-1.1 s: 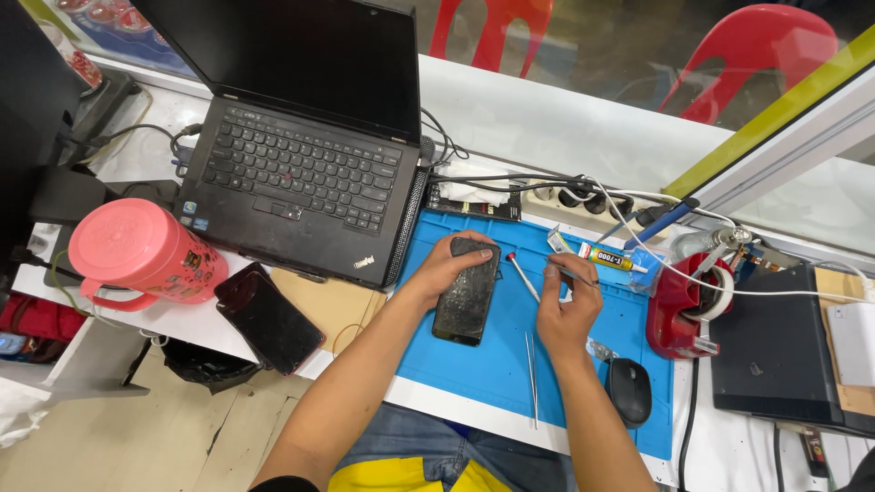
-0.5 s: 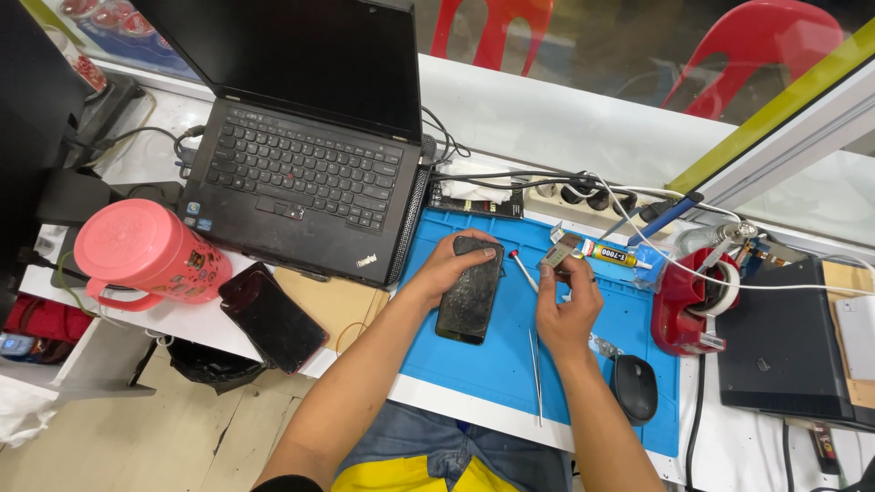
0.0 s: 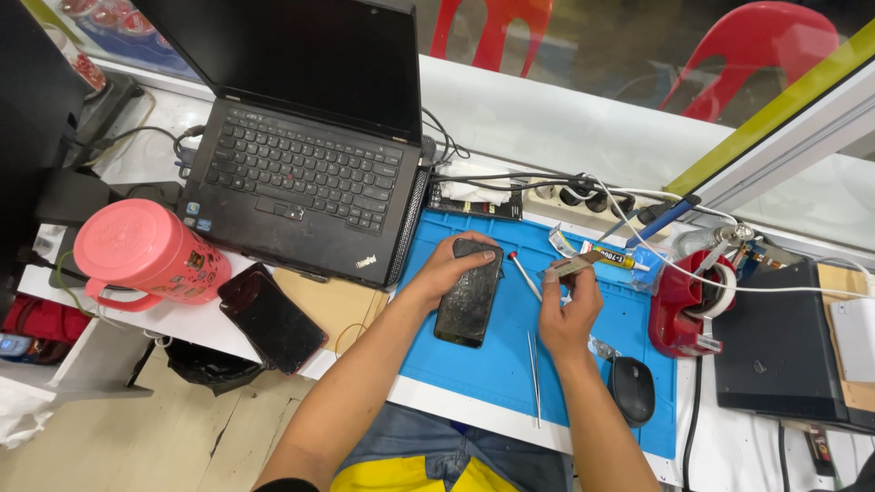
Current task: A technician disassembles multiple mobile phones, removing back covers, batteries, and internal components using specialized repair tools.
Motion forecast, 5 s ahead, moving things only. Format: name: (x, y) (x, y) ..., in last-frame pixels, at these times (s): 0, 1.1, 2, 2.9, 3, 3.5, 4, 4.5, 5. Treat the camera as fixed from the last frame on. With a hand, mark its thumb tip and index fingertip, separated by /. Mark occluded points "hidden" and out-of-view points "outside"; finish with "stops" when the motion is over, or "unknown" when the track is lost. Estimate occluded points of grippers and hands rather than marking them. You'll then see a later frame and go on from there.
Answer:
black phone with cracked screen: (468, 294) (468, 296) (469, 296) (468, 297) (469, 295) (468, 296) (467, 296) (467, 296) (357, 330)
small flat brush with white handle: (570, 267) (552, 280) (555, 302) (561, 304) (562, 302) (556, 291) (568, 259) (568, 260) (559, 301)
left hand: (499, 257)/(499, 248) (504, 263)/(499, 254) (501, 263)/(498, 255) (502, 264)/(498, 254) (503, 263)/(498, 254) (501, 262)/(498, 253) (503, 265)/(500, 256) (502, 264)/(497, 255) (359, 286)/(367, 271)
right hand: (559, 269)/(552, 273) (543, 270)/(545, 276) (545, 269)/(547, 275) (553, 270)/(554, 277) (552, 270)/(555, 277) (545, 268)/(547, 274) (545, 267)/(547, 277) (545, 268)/(549, 278) (544, 289)/(548, 283)

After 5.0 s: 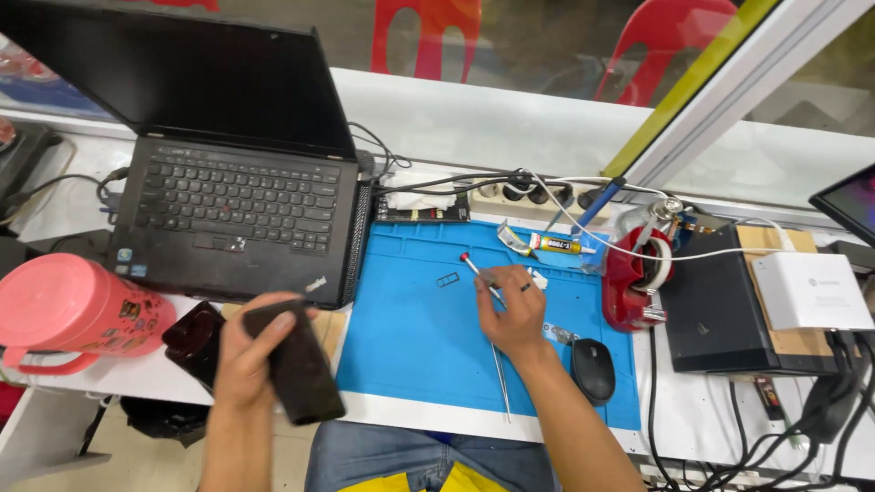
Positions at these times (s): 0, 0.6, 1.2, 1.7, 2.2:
black phone with cracked screen: (295, 362) (205, 414) (281, 408) (285, 411) (179, 392)
small flat brush with white handle: (494, 291) (406, 353) (328, 367) (289, 394) (178, 371)
left hand: (288, 317)/(297, 299) (175, 369)/(177, 354) (266, 358)/(271, 344) (268, 368)/(272, 351) (142, 346)/(125, 344)
right hand: (478, 282)/(481, 276) (398, 367)/(400, 356) (337, 397)/(330, 378) (310, 406)/(304, 389) (390, 377)/(388, 362)

